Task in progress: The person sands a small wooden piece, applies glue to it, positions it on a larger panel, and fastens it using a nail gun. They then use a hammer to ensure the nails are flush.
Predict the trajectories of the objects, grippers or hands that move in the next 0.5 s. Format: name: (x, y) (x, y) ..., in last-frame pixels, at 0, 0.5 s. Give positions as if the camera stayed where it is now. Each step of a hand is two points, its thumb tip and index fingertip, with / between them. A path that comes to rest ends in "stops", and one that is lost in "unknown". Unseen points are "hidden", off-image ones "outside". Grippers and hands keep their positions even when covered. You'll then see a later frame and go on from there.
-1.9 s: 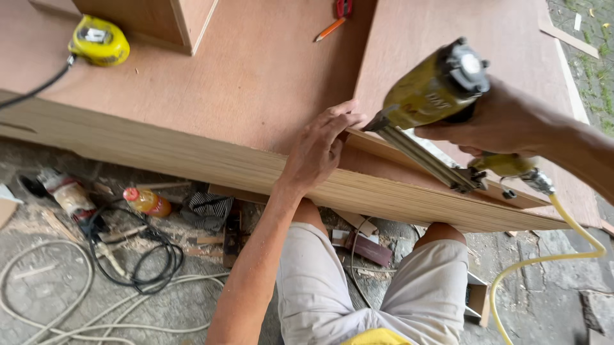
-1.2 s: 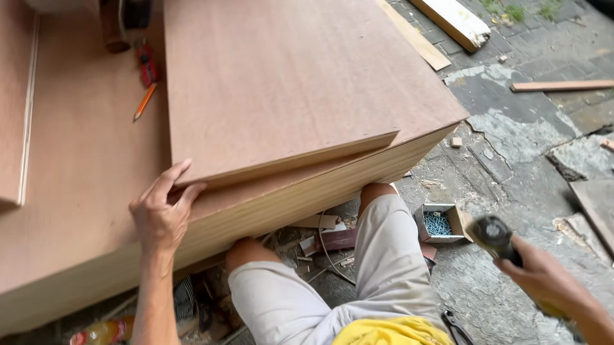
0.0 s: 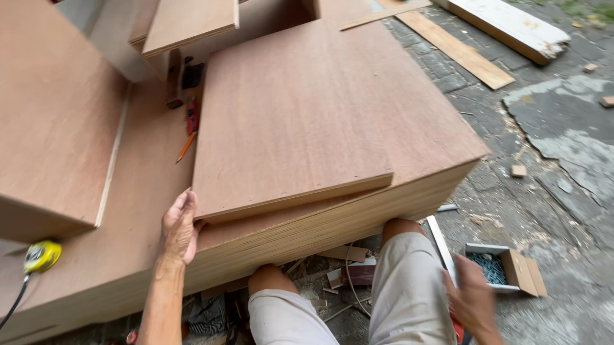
left hand: (194, 195)/(191, 188) (212, 198)/(211, 190)
right hand: (447, 276)/(457, 256) (354, 282)/(360, 252)

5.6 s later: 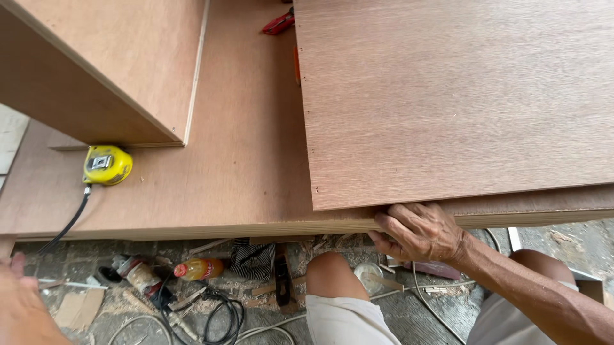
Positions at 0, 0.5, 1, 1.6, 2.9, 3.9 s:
plywood panel with edge strips: (460, 96) (408, 154) (408, 154) hidden hidden hidden
long narrow plywood strip: hidden hidden outside (359, 335) outside outside
right hand: (374, 231)/(375, 223) (369, 238)/(372, 235) (430, 341)/(430, 324) outside/(450, 315) outside outside

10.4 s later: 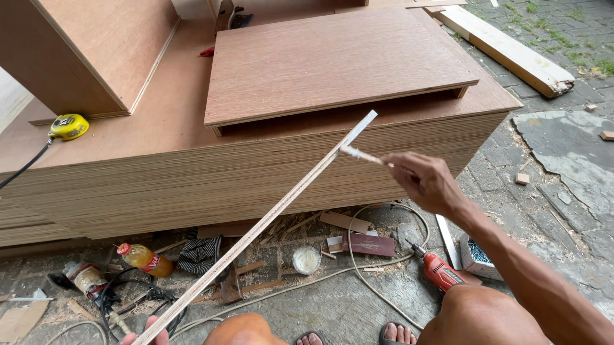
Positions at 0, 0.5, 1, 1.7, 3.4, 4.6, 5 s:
long narrow plywood strip: hidden (256, 224) (255, 232) (258, 229) hidden (238, 136) (262, 95)
wooden glue spreader stick: (366, 156) (361, 148) (354, 147) (318, 196) hidden (320, 243) (351, 211)
right hand: (395, 166)/(384, 159) (388, 168)/(379, 163) (377, 168)/(370, 160) (357, 208)/(342, 199) (317, 248)/(320, 260) (330, 237)/(332, 245) (369, 224)/(368, 228)

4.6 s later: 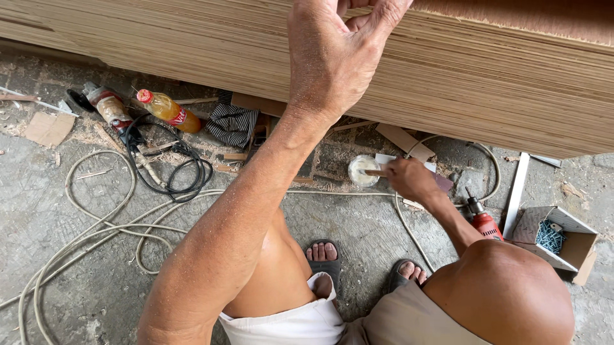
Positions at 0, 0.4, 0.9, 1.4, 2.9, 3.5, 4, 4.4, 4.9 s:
long narrow plywood strip: (360, 10) outside outside outside outside outside outside outside outside
wooden glue spreader stick: (374, 172) (451, 175) outside outside outside outside outside (467, 125) (483, 173)
left hand: outside outside (328, 138)/(304, 105) (280, 163)/(261, 136) (279, 169)/(263, 139) (283, 174)/(267, 142) (302, 166)/(284, 138) (343, 128)/(320, 103) outside
right hand: (388, 172)/(387, 180) (470, 206)/(462, 204) outside outside outside outside outside (543, 180)/(552, 139) (528, 195)/(519, 183)

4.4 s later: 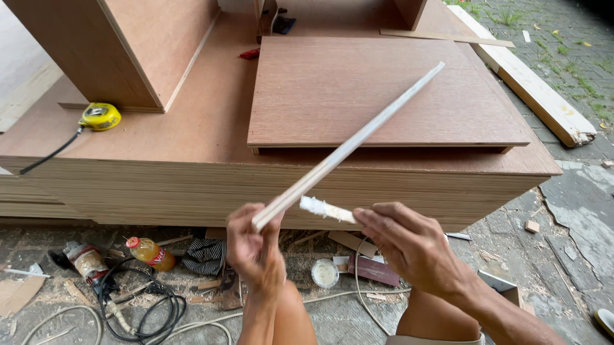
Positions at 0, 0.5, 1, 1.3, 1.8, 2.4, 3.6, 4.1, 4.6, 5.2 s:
long narrow plywood strip: (357, 140) (324, 134) (293, 160) (293, 160) (293, 160) (293, 160) (392, 114) stops
wooden glue spreader stick: (331, 211) (376, 241) (334, 270) (333, 272) (331, 276) (421, 221) (383, 169) (376, 169) (384, 141) (374, 151)
left hand: (275, 221)/(264, 213) (307, 156)/(291, 162) (300, 274)/(289, 256) (330, 283)/(313, 261) (325, 284)/(313, 263) (281, 192)/(258, 175) (341, 178)/(331, 172) stops
right hand: (371, 229)/(362, 210) (401, 248)/(397, 243) (351, 273)/(351, 275) (336, 274)/(338, 279) (342, 277)/(349, 282) (437, 244)/(430, 244) (406, 184)/(398, 169) (407, 172)/(394, 167) (412, 162)/(401, 159) (400, 175)/(390, 167)

